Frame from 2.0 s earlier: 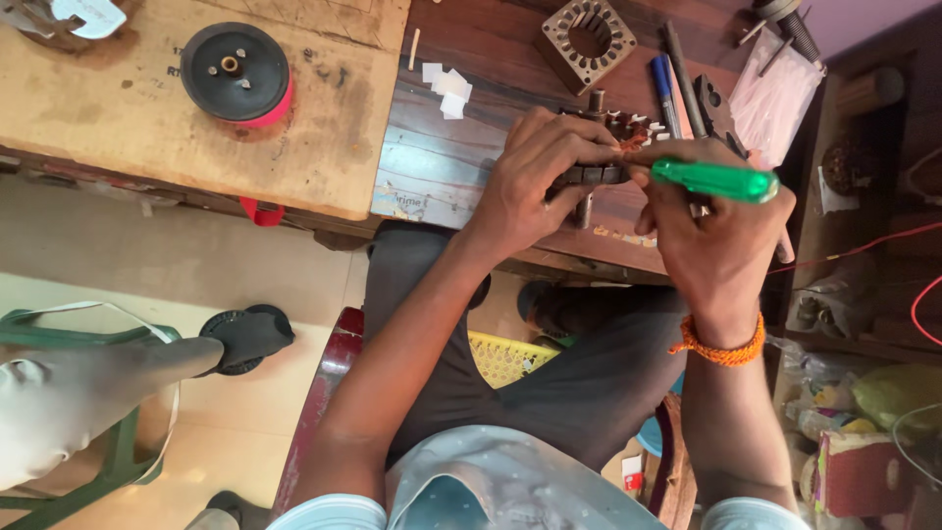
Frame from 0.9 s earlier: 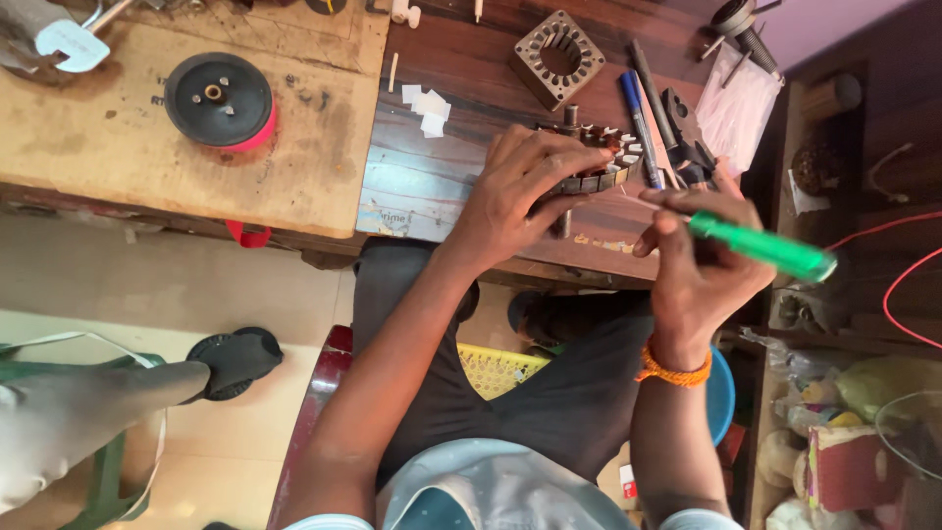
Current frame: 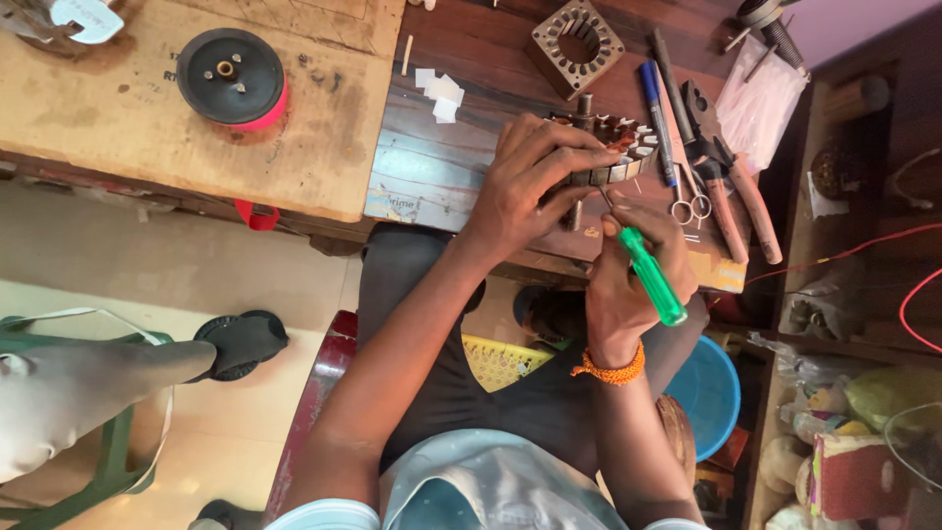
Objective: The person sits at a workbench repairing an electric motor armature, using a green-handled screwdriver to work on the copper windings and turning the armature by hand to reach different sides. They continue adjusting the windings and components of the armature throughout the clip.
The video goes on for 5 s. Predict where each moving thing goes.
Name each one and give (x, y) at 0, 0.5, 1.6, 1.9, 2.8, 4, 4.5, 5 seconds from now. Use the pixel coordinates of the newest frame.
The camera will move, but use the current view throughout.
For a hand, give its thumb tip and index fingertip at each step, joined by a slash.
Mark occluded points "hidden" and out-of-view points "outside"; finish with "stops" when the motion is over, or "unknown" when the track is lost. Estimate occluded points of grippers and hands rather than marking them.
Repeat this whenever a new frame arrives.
green-handled screwdriver: (640, 259) (663, 249) (671, 138) stops
motor armature with copper windings and shaft: (586, 155) (573, 180) (637, 157) stops
left hand: (605, 173)/(619, 130) (570, 210)/(582, 180) (483, 367)/(474, 360) (464, 358)/(466, 350) (493, 341)/(496, 334) (517, 363)/(516, 344) (514, 327)/(516, 317) (536, 312)/(543, 305)
right hand: (619, 196)/(632, 193) (617, 219)/(628, 213) (686, 366)/(689, 364) (674, 357)/(675, 353) (722, 321)/(705, 321) (709, 339)/(679, 333) (678, 337)/(656, 339) (656, 341)/(657, 336)

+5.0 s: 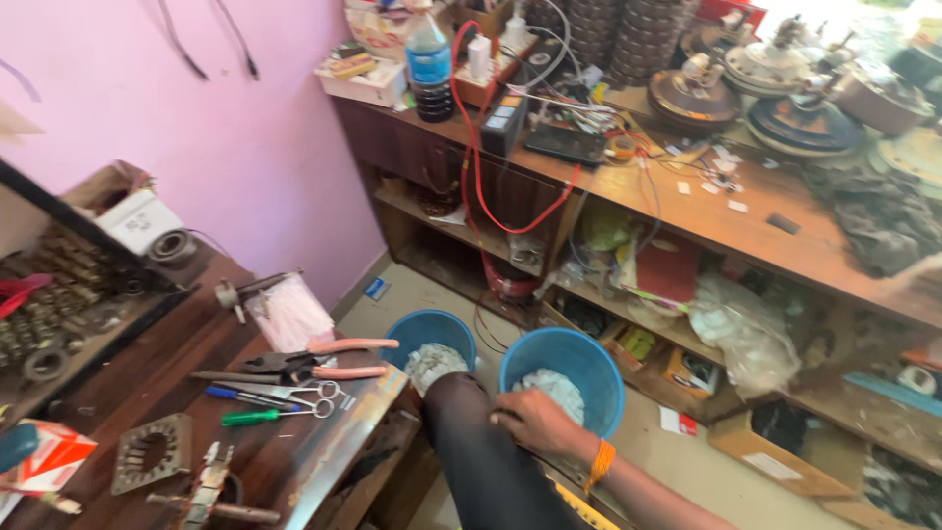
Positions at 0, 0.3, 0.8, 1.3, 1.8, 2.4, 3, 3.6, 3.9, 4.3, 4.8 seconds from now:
motor armature with copper windings and shaft: (206, 498) (206, 498) (182, 473) (211, 475) (235, 463) (253, 466) (251, 480) (214, 474) (216, 473) (214, 484) (211, 501)
left hand: (456, 504)/(455, 490) outside/(449, 514) (243, 499)/(192, 474) (260, 498)/(164, 450) (257, 497)/(169, 455) (266, 499)/(179, 458) (258, 522)/(201, 467) (242, 505)/(184, 456) (238, 502)/(208, 451) (236, 508)/(210, 465) (231, 515)/(199, 478)
right hand: (495, 420)/(493, 414) (433, 485)/(428, 481) (384, 415)/(391, 416) (296, 435)/(301, 432) (290, 487)/(294, 458) (324, 499)/(323, 479) (319, 523)/(305, 488) (322, 470)/(324, 463) (285, 467)/(285, 454) (253, 501)/(268, 485) (300, 489)/(280, 492)

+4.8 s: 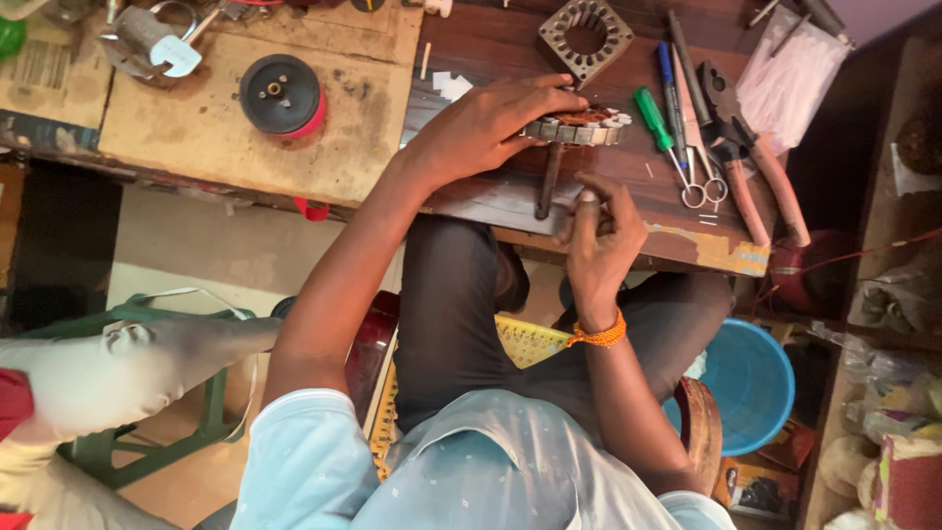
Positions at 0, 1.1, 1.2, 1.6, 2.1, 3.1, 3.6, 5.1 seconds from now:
left hand: (540, 142)/(579, 98) (550, 166)/(538, 175) (549, 166)/(537, 176) (564, 161)/(550, 161) (578, 165)/(584, 128) (573, 177)/(571, 174) (553, 168)/(541, 174) (567, 177)/(555, 178)
right hand: (586, 196)/(579, 179) (578, 108)/(581, 104) (555, 98)/(557, 86) (577, 69)/(579, 52) (636, 147)/(649, 144) (604, 220)/(605, 205) (578, 105)/(585, 100) (617, 201)/(621, 190)

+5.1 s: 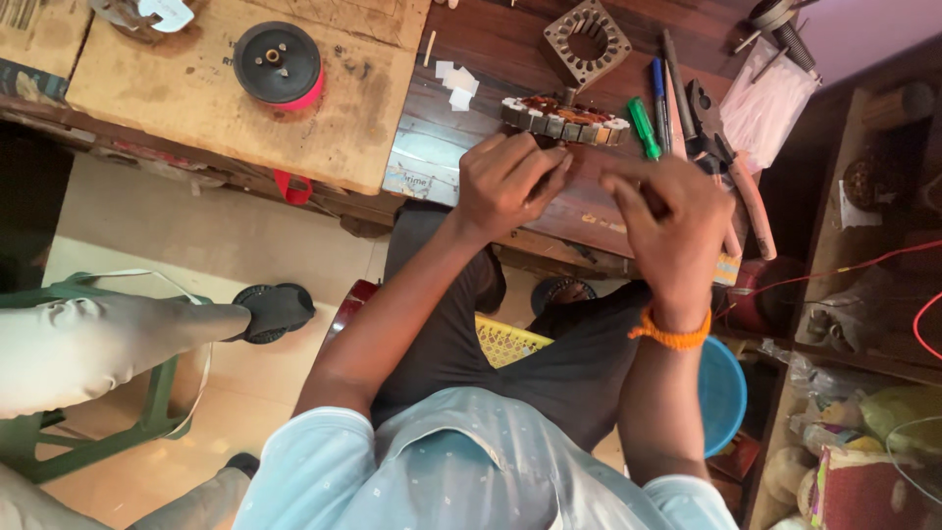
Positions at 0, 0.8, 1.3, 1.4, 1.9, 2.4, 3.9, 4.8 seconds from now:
left hand: (565, 156)/(554, 156) (586, 155)/(590, 108) (571, 160)/(594, 147) (576, 170)/(587, 156) (560, 156)/(549, 161) (583, 162)/(584, 128) (555, 156)/(542, 163) (573, 164)/(587, 120)
right hand: (612, 183)/(617, 171) (621, 109)/(626, 107) (589, 176)/(595, 173) (583, 188)/(592, 183) (587, 121)/(600, 121) (623, 111)/(628, 109) (578, 108)/(593, 109) (606, 161)/(612, 155)

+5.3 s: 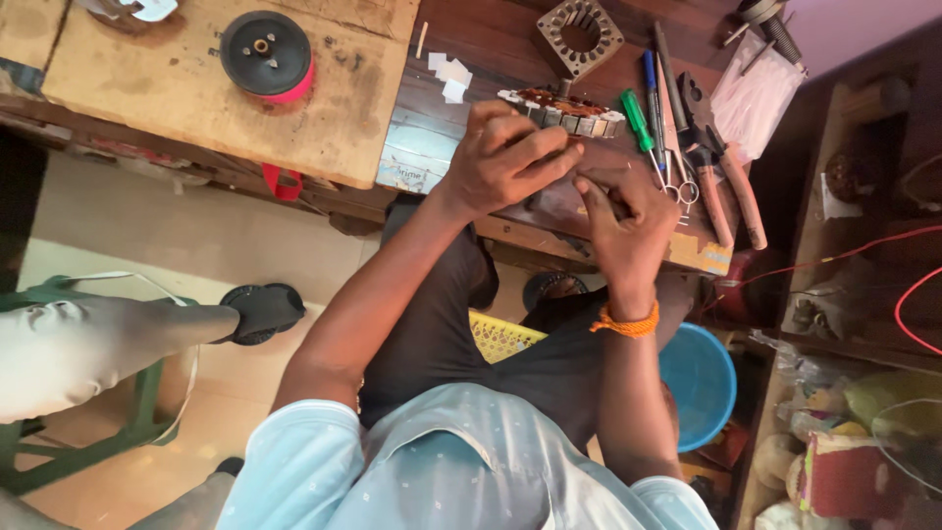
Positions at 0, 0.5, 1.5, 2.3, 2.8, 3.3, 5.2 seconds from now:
motor armature with copper windings and shaft: (561, 113) (550, 115) (560, 122) (558, 117) (557, 119) (564, 127) (533, 103)
left hand: (559, 157)/(576, 147) (548, 144)/(536, 152) (567, 150)/(587, 99) (551, 145)/(536, 153) (557, 148)/(544, 154) (571, 151)/(592, 95) unknown
right hand: (583, 183)/(590, 176) (575, 103)/(588, 104) (605, 146)/(612, 140) (595, 159)/(604, 147) (601, 87)/(603, 81) (608, 151)/(614, 145) (508, 188)/(509, 161)

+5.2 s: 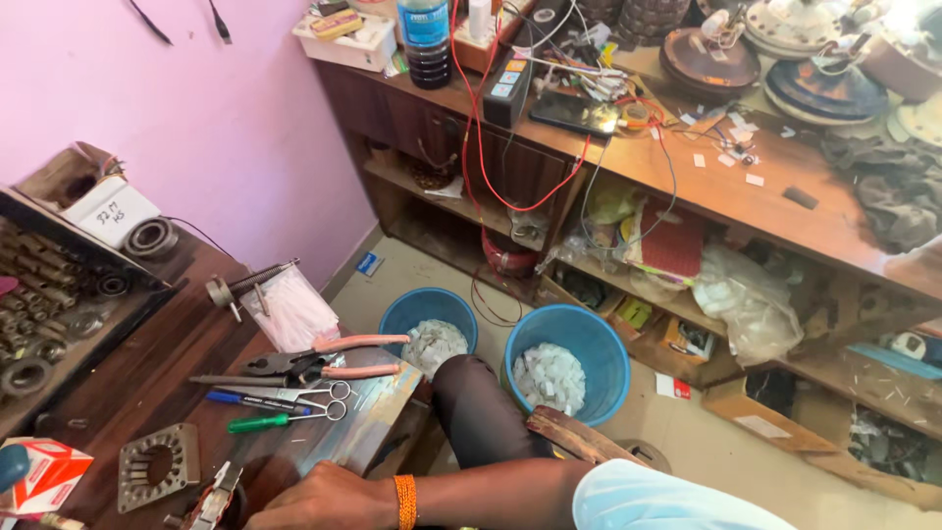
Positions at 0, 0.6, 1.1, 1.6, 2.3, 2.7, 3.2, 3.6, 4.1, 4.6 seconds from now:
motor armature with copper windings and shaft: (215, 505) (215, 505) (221, 481) (225, 470) (222, 484) (227, 478) (227, 478) (227, 478) (231, 479) (221, 491)
right hand: outside/(268, 528) outside (302, 490)/(272, 497) (262, 478)/(253, 476) (215, 437)/(215, 432) (221, 431)/(218, 428) (256, 370)/(264, 362) (238, 400)/(236, 394) (246, 460)/(241, 452) (280, 482)/(276, 477)

